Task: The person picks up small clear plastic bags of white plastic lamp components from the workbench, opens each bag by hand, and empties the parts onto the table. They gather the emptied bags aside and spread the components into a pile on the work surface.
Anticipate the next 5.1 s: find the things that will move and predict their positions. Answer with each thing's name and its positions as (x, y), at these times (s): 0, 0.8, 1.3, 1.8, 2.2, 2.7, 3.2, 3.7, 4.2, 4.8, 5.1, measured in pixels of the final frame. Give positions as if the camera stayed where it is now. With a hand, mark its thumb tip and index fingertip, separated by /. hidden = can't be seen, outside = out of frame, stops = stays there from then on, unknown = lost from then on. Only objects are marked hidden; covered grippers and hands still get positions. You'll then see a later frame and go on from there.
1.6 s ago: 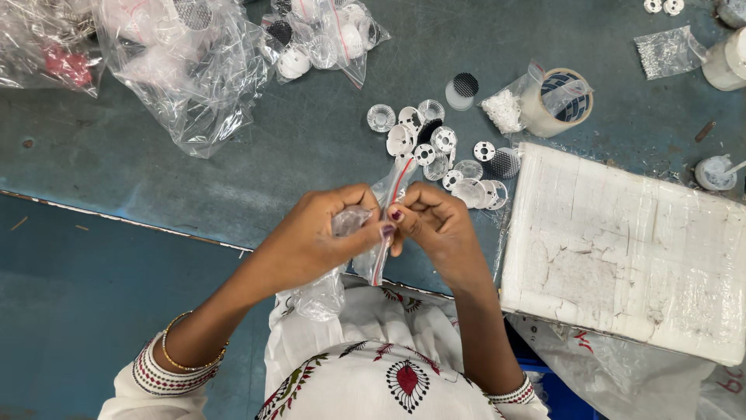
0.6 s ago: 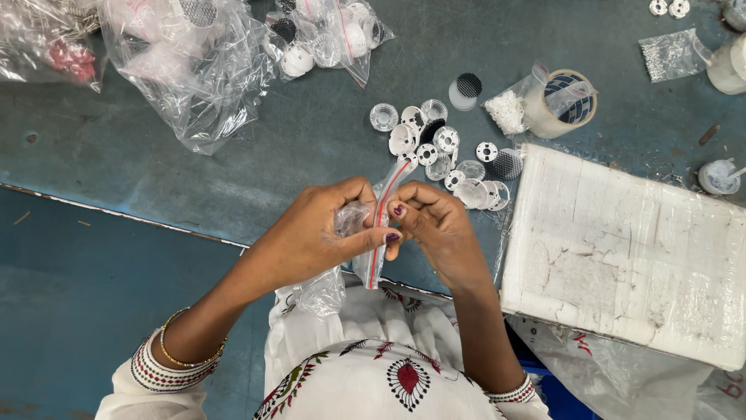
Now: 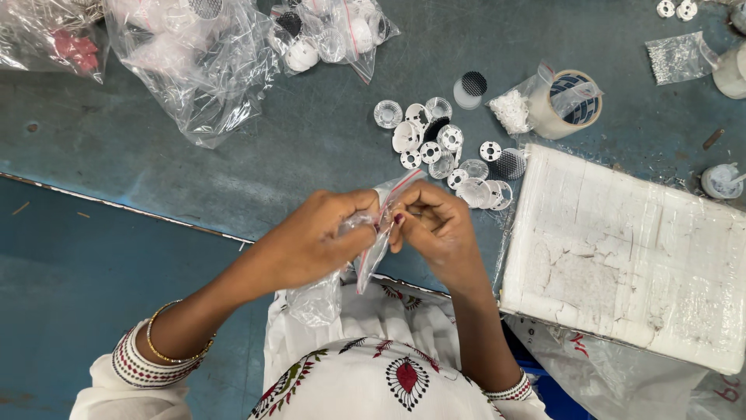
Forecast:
clear zip bag of lamp parts: (379, 228) (396, 188) (475, 140) (498, 130) (487, 124) (518, 113) (570, 103) (588, 82) (553, 73) outside (433, 19)
bunch of crumpled empty clear bags: (319, 286) (312, 246) (366, 127) (389, 138) (397, 148) (398, 138) (400, 138) (398, 144) (377, 134) (381, 72) (405, 95)
left hand: (372, 233)/(372, 233) (347, 168)/(348, 183) (414, 54)/(409, 82) (428, 105)/(430, 98) (442, 117)/(442, 112) (437, 103)/(439, 100) (437, 104)/(438, 93) (458, 104)/(470, 72) (428, 103)/(468, 92) (360, 17)/(378, 8) (391, 37)/(404, 41)
right hand: (397, 214)/(394, 216) (462, 183)/(444, 190) (542, 153)/(490, 138) (575, 134)/(547, 138) (534, 141)/(527, 161) (580, 104)/(589, 103) (655, 56)/(654, 53) outside/(740, 40) (719, 17)/(709, 24) (381, 120)/(413, 68) (397, 124)/(412, 89)

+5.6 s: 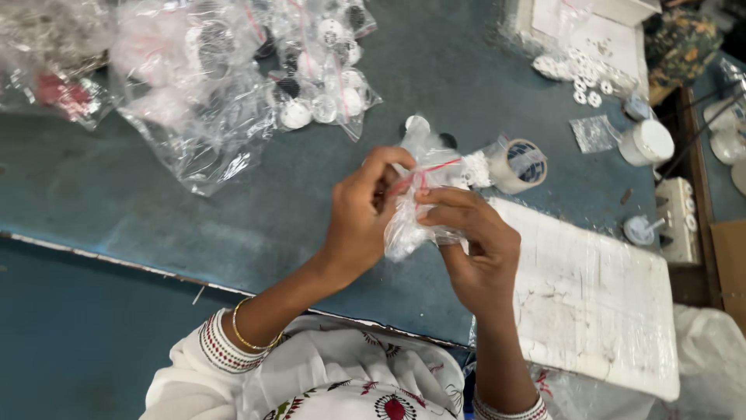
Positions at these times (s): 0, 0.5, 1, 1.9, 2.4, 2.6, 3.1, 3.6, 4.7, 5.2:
clear zip bag of lamp parts: (429, 175) (281, 223) (289, 194) hidden hidden hidden hidden hidden hidden hidden
bunch of crumpled empty clear bags: (408, 228) (332, 201) (288, 198) (245, 294) (240, 298) (230, 300) (235, 299) (281, 273) (288, 267) (322, 275)
clear zip bag of lamp parts: (294, 103) (294, 103) (294, 103) (325, 116) (321, 219) (323, 225) (327, 224) (342, 209) (371, 244) (398, 234)
left hand: (414, 192)/(408, 168) (378, 241)/(375, 218) (363, 247)/(361, 229) (244, 218)/(250, 191) (341, 240)/(342, 222) (328, 246)/(331, 238) (351, 265)/(350, 260) (378, 239)/(373, 233) (375, 226)/(359, 226) (390, 196)/(383, 210)
right hand: (435, 234)/(425, 217) (372, 222)/(346, 184) (339, 245)/(335, 235) (343, 119)/(345, 122) (344, 233)/(339, 236) (347, 244)/(339, 244) (361, 263)/(356, 268) (388, 221)/(378, 229) (398, 236)/(404, 246) (415, 232)/(375, 211)

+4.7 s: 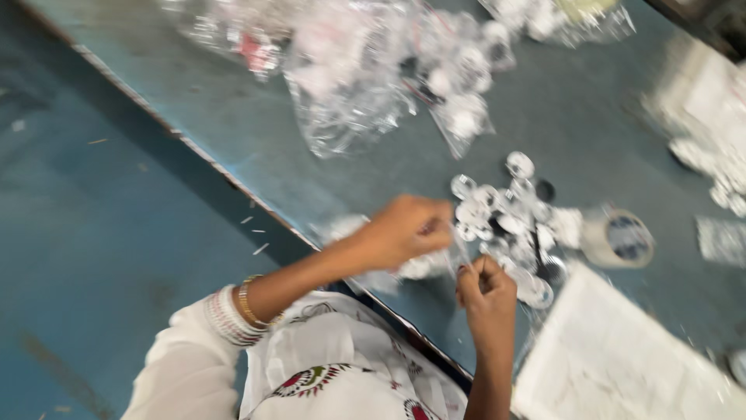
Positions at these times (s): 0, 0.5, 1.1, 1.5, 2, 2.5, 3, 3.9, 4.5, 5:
bunch of crumpled empty clear bags: (356, 245) (388, 258) (405, 208) (401, 208) (404, 217) (408, 217) (409, 216) (417, 222) (433, 214) (413, 119)
clear zip bag of lamp parts: (434, 257) (468, 255) (513, 234) (508, 221) (501, 224) (502, 223) (512, 215) (562, 215) (549, 140) hidden
left hand: (446, 240)/(431, 235) (475, 213)/(463, 223) (489, 173)/(478, 186) (482, 194)/(473, 195) (475, 200)/(474, 199) (477, 200)/(477, 198) (478, 200)/(477, 198) (488, 195)/(486, 197) (511, 153)/(508, 159) (402, 59)/(408, 50)
right hand: (460, 263)/(463, 275) (481, 264)/(449, 229) (552, 263)/(521, 237) (539, 239)/(519, 250) (528, 248)/(518, 260) (524, 243)/(511, 265) (539, 236)/(541, 238) (634, 214)/(642, 222) (615, 160)/(618, 157) (447, 142)/(457, 106)

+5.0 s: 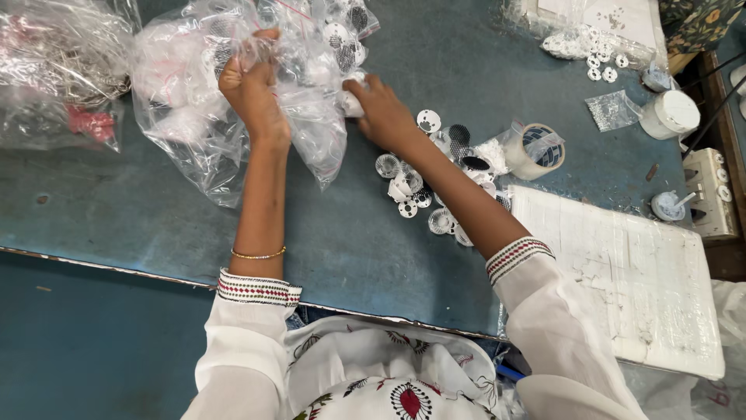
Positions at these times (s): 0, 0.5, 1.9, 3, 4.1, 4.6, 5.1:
bunch of crumpled empty clear bags: (309, 117) (334, 162) (278, 321) (338, 343) (351, 343) (352, 337) (367, 319)
clear zip bag of lamp parts: (352, 96) (410, 127) (335, 272) (379, 256) (396, 272) (392, 276) (433, 256)
left hand: (267, 61)/(269, 49) (363, 82)/(353, 96) (322, 274)/(320, 277) (372, 281)/(374, 280) (391, 289)/(387, 297) (373, 267)/(362, 280) (407, 249)/(374, 269)
right hand: (353, 122)/(346, 84) (434, 118)/(427, 127) (477, 389)/(493, 380) (452, 315)/(463, 296) (407, 270)/(398, 282) (410, 275)/(405, 282) (454, 265)/(454, 259)

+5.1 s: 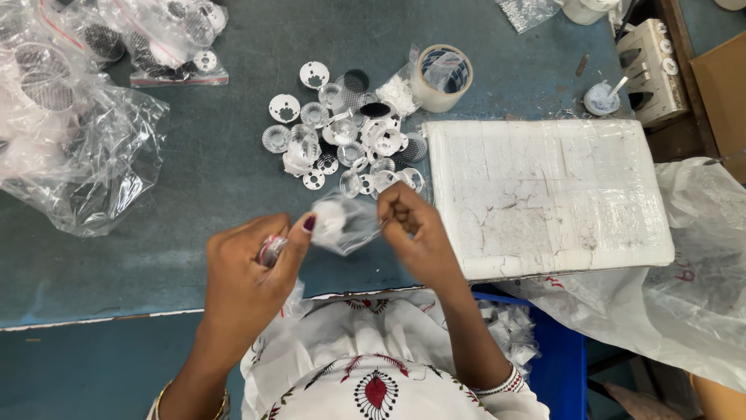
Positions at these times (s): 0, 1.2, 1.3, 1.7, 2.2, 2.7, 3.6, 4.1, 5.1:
bunch of crumpled empty clear bags: (280, 309) (412, 283) (406, 274) (302, 244) (212, 311) (264, 243) (267, 181) (279, 179) (295, 175)
clear zip bag of lamp parts: (344, 224) (347, 227) (341, 226) (346, 229) (353, 234) (361, 168) (373, 125) (376, 96) (350, 22)
left hand: (310, 226)/(278, 256) outside (413, 404)/outside (349, 377)/(329, 395) (330, 231)/(319, 230) (325, 141)/(317, 156) (292, 83)/(298, 91) (299, 82)/(308, 92) (304, 55)/(320, 81)
right hand: (383, 224)/(380, 217) (389, 224)/(383, 200) (389, 226)/(382, 200) (398, 221)/(388, 199) (389, 216)/(387, 201) (407, 164)/(368, 157) (399, 98)/(404, 103) (403, 46)/(412, 49) outside

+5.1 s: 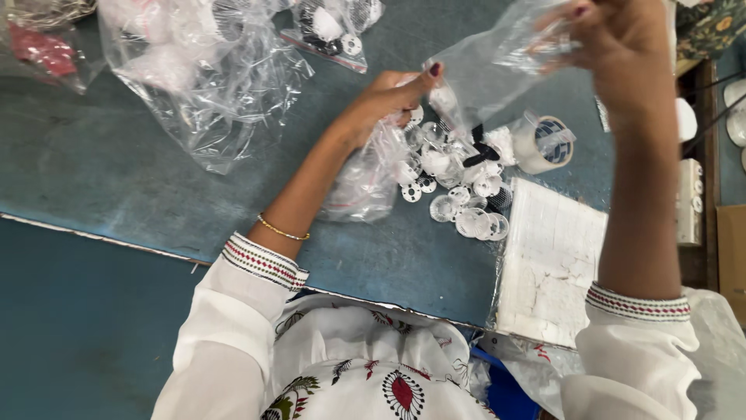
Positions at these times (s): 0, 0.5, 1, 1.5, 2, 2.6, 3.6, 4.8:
bunch of crumpled empty clear bags: (367, 175) (345, 77) (340, 100) (329, 242) (320, 274) (356, 294) (377, 264) (323, 181)
clear zip bag of lamp parts: (356, 12) (389, 18) (428, 25) (445, 258) (423, 227) (418, 248) (446, 191) (418, 149)
left hand: (432, 75)/(426, 100) outside outside (466, 235)/(465, 223) (409, 222)/(406, 216) (430, 227)/(423, 232) (440, 173)/(431, 192) (388, 123)/(385, 129)

